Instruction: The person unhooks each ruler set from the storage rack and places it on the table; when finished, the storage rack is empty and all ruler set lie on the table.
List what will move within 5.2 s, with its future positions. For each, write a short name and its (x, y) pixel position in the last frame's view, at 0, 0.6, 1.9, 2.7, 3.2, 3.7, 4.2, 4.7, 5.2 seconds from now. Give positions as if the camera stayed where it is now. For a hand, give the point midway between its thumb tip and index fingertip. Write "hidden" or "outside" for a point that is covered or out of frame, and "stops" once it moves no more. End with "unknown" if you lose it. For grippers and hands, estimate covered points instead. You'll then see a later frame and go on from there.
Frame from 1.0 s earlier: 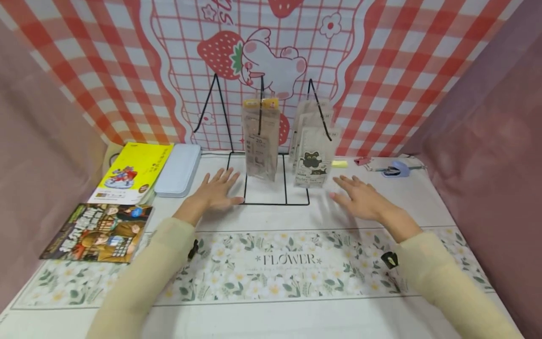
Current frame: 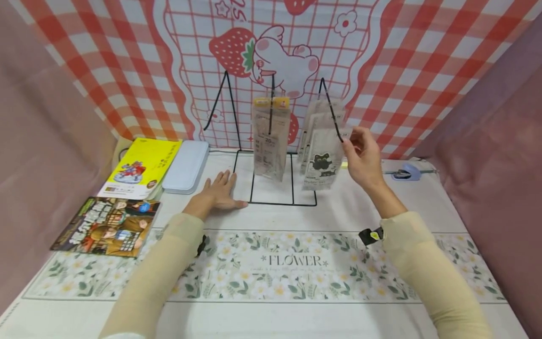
white black-cat ruler set: (324, 159) (322, 169) (398, 217) (439, 238) (432, 239) stops
white black-cat ruler set: hidden (316, 139) (316, 139) (316, 139) (316, 139) (316, 139) (316, 139) (318, 150) (322, 171)
right hand: (344, 136) (344, 140) (401, 180) (442, 209) (435, 189) (360, 127) (341, 111) (342, 120) (348, 139)

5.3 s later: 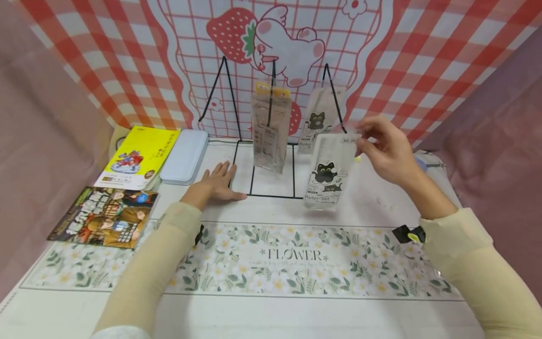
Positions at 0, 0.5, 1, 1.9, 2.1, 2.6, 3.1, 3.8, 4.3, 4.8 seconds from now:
white black-cat ruler set: (328, 171) (337, 183) (388, 212) (403, 235) (402, 235) (397, 236) stops
white black-cat ruler set: (318, 120) (318, 120) (318, 120) (318, 120) (318, 120) (318, 120) (318, 120) (318, 120) (316, 124) (319, 142)
right hand: (356, 136) (365, 145) (398, 168) (408, 195) (409, 193) (414, 192) (390, 162) (342, 88) (339, 88) (344, 104)

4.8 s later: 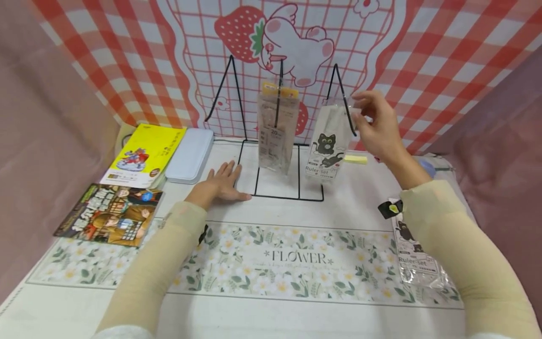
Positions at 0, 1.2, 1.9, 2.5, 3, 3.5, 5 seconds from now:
white black-cat ruler set: (328, 143) (349, 185) (373, 217) (372, 230) (371, 237) stops
right hand: (353, 105) (376, 142) (382, 172) (375, 190) (376, 190) (353, 176) (290, 114)

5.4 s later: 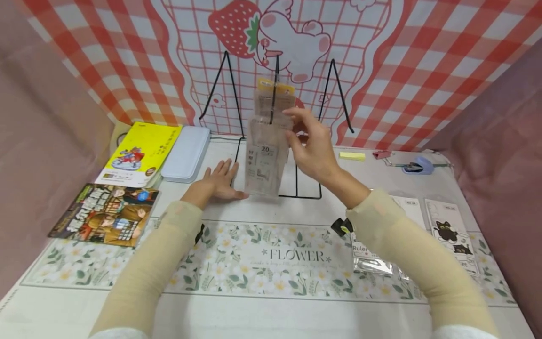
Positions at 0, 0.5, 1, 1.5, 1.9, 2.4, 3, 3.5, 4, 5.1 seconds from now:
clear pink ruler set: (266, 159) (263, 170) (301, 212) (329, 249) (330, 252) stops
clear pink ruler set: (275, 105) (275, 105) (275, 105) (275, 105) (275, 105) (275, 105) (275, 105) (272, 125) (267, 131) (261, 169)
right hand: (285, 122) (284, 137) (318, 169) (333, 198) (333, 207) (336, 205) (317, 149) (288, 102) (287, 97) (284, 130)

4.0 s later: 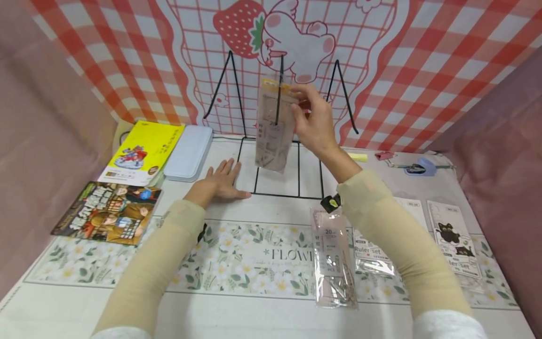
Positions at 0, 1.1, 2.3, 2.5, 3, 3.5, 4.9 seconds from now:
clear pink ruler set: (274, 133) (266, 170) (288, 251) (287, 257) stops
yellow duck ruler set: (278, 87) (278, 87) (278, 87) (278, 87) (278, 87) (278, 87) (271, 139)
right hand: (291, 97) (288, 130) (300, 202) (301, 207) (307, 204) (302, 149) (288, 107)

